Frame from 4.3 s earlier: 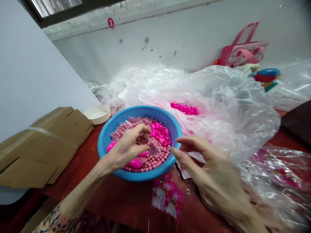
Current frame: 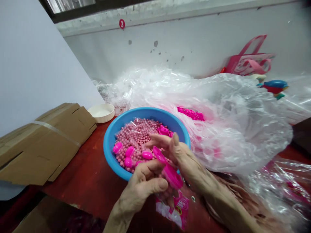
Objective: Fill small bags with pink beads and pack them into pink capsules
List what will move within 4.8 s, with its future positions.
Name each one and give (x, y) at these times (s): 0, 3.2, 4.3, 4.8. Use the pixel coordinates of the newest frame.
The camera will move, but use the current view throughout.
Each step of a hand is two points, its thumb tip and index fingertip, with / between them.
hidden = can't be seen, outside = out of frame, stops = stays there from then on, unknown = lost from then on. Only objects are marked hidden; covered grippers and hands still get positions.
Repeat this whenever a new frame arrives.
pink flip-top cap: (170, 173) (208, 222) hidden hidden
left hand: (170, 181)/(176, 173) (217, 232)/(214, 215) (218, 229)/(225, 228) outside/(223, 229)
right hand: (172, 136)/(151, 139) (195, 188)/(189, 195) (204, 216)/(194, 206) (201, 225)/(194, 218)

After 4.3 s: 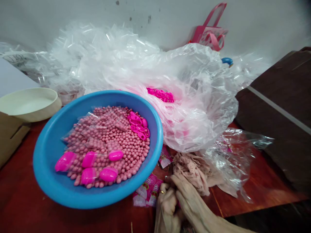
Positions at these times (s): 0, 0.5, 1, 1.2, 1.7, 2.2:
clear container of pink beads: hidden hidden (167, 196) (172, 202) (169, 218) (164, 224)
pink flip-top cap: hidden hidden (171, 188) (178, 193) (171, 201) (162, 202)
left hand: (185, 198)/(190, 193) (178, 203)/(188, 193) (178, 194)/(178, 194) (184, 199)/(181, 199) (176, 211)/(165, 184) (165, 200)/(162, 191)
right hand: (175, 190)/(167, 183) (172, 197)/(167, 193) (164, 169)/(160, 173) (173, 163)/(161, 175) (171, 224)/(172, 186) (167, 213)/(157, 187)

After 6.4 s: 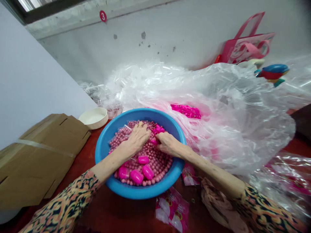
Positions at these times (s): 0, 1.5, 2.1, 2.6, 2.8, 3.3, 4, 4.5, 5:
clear container of pink beads: hidden (151, 162) (150, 167) (149, 171) (151, 170) (151, 169) (148, 175) (146, 178) (152, 175)
pink flip-top cap: (154, 140) (165, 141) (159, 153) (160, 163) (160, 162) (162, 164) (156, 167) (152, 168) (160, 165)
left hand: (139, 139)/(150, 135) (161, 164)/(157, 155) (160, 167)/(157, 156) (155, 167)/(157, 162) (158, 167)/(159, 164) (158, 168)/(155, 151) (153, 167)/(155, 159) (149, 165)/(152, 162) (159, 168)/(152, 146)
right hand: (152, 145)/(153, 141) (166, 134)/(169, 129) (153, 154)/(161, 152) (156, 160)/(162, 164) (159, 164)/(162, 164) (166, 170)/(165, 168) (155, 190)/(156, 171) (149, 181)/(154, 163) (175, 157)/(169, 144)

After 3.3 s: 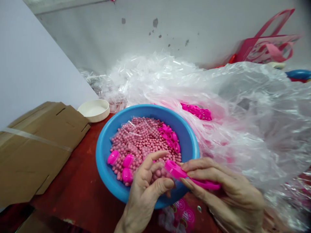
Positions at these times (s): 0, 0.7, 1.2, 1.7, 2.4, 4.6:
clear container of pink beads: (164, 177) (163, 185) (161, 189) (165, 185) (165, 190) hidden
pink flip-top cap: (181, 174) (173, 177) (168, 177) (176, 174) (167, 176) hidden
left hand: (174, 177)/(169, 155) (168, 176)/(169, 165) (164, 173)/(167, 169) (175, 177)/(164, 148) (174, 179)/(178, 173) unknown
right hand: (184, 181)/(186, 180) (174, 207)/(175, 183) (163, 193)/(171, 172) (196, 167)/(188, 150) (154, 198)/(168, 190) unknown

